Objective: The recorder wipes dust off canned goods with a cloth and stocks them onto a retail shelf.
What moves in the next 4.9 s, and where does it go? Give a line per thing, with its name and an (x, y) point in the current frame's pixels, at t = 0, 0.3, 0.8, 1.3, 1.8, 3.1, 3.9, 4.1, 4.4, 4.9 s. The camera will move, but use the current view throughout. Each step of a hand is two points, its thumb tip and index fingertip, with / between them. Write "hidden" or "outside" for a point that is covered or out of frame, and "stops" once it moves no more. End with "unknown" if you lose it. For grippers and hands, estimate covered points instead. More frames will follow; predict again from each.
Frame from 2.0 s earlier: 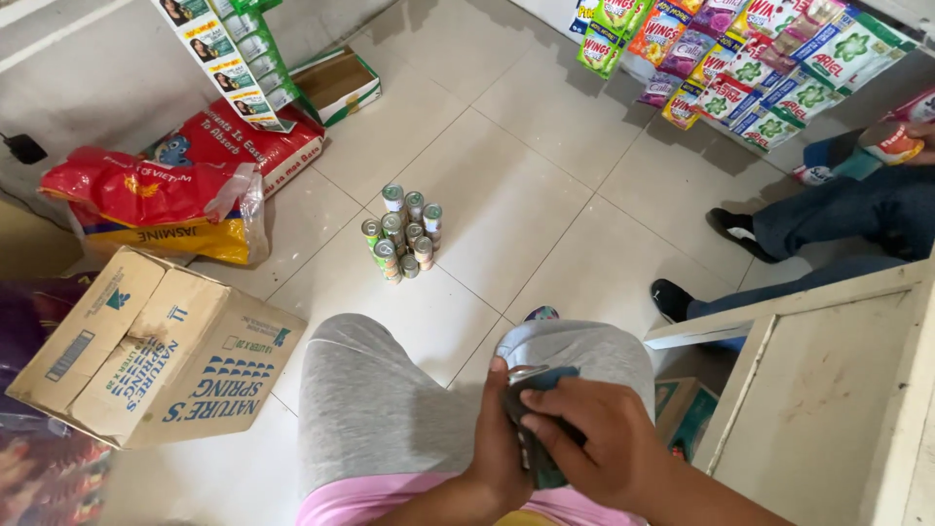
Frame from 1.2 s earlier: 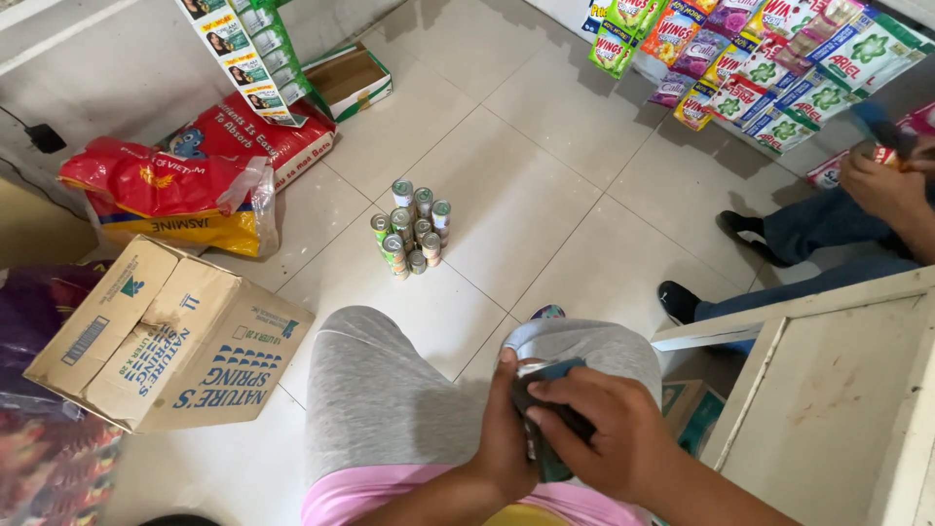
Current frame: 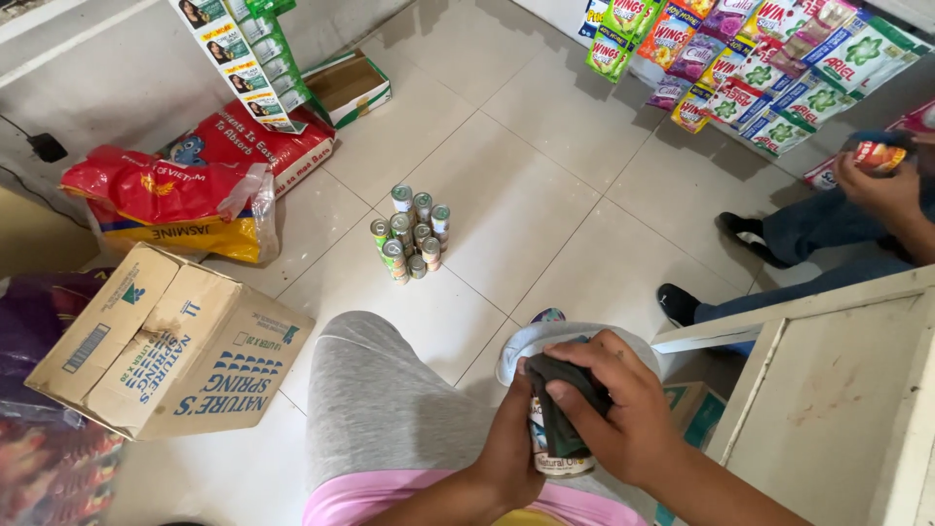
white Uni-Pak mackerel can: (557, 427) (529, 403) (555, 431) (533, 403) (534, 419) (540, 415) (539, 412) (557, 436) (537, 413) (554, 432)
dark grey and blue cloth: (567, 397) (537, 430) (565, 394) (543, 425) (546, 415) (556, 426) (551, 421) (569, 399) (548, 425) (565, 400)
left hand: (517, 366)/(573, 370) (480, 348)/(555, 369) (519, 367)/(571, 367) (485, 346)/(565, 366) (502, 355)/(570, 367) (502, 360)/(557, 377) (499, 351)/(564, 369) (524, 367)/(581, 378) (498, 354)/(561, 364) (513, 361)/(571, 371)
right hand: (554, 390)/(553, 352) (534, 441)/(526, 394) (555, 387)/(550, 351) (530, 432)/(523, 391) (540, 417)/(535, 374) (541, 434)/(538, 388) (540, 425)/(532, 385) (556, 401)/(552, 362) (540, 426)/(537, 382) (550, 401)/(547, 361)

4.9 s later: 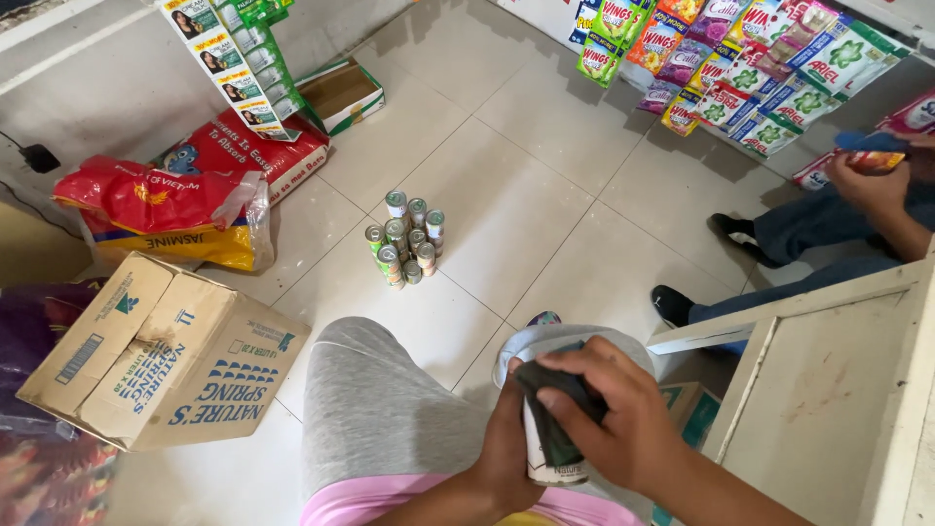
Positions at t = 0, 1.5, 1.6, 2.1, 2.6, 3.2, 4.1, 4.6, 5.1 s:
white Uni-Pak mackerel can: (551, 432) (535, 407) (533, 403) (548, 406) (541, 391) (541, 400) (544, 407) (549, 365) (574, 347)
dark grey and blue cloth: (560, 400) (533, 433) (535, 431) (559, 393) (557, 405) (561, 393) (562, 406) (581, 404) (594, 395)
left hand: (509, 362)/(567, 372) (495, 349)/(543, 374) (491, 343)/(544, 372) (512, 356)/(560, 355) (504, 342)/(559, 348) (502, 351)/(548, 337) (504, 347)/(556, 348) (496, 318)/(561, 306) (522, 294)/(591, 284)
right hand: (545, 402)/(542, 362) (524, 446)/(518, 407) (523, 442)/(517, 405) (550, 385)/(545, 355) (546, 397)/(546, 361) (555, 385)/(570, 351) (560, 403)/(561, 368) (570, 424)/(573, 384) (583, 427)/(589, 381)

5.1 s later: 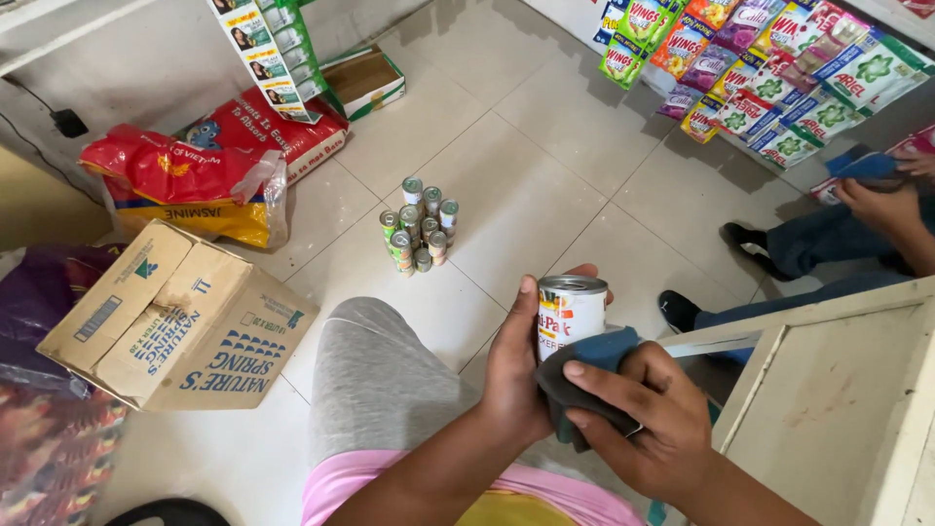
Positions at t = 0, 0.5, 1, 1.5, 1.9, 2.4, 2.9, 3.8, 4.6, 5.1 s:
white Uni-Pak mackerel can: (571, 335) (583, 374) (551, 349) (585, 370) (562, 351) (593, 380) (562, 361) stops
dark grey and blue cloth: (589, 380) (630, 365) (585, 372) (622, 352) (578, 374) (625, 353) (590, 371) stops
left hand: (522, 281)/(589, 274) (559, 313)/(606, 319) (508, 298)/(554, 296) (566, 320)/(601, 307) (527, 299)/(563, 294) (581, 333)/(594, 321) (516, 302)/(587, 305) (513, 303)/(574, 310) stops
right hand: (577, 411)/(585, 365) (624, 381)/(653, 322) (582, 384)/(591, 327) (622, 354)/(636, 305) (574, 387)/(573, 338) (627, 351)/(637, 307) (586, 376)/(585, 331) (585, 387)/(583, 345) (584, 379)/(580, 339) (585, 379)/(581, 339)

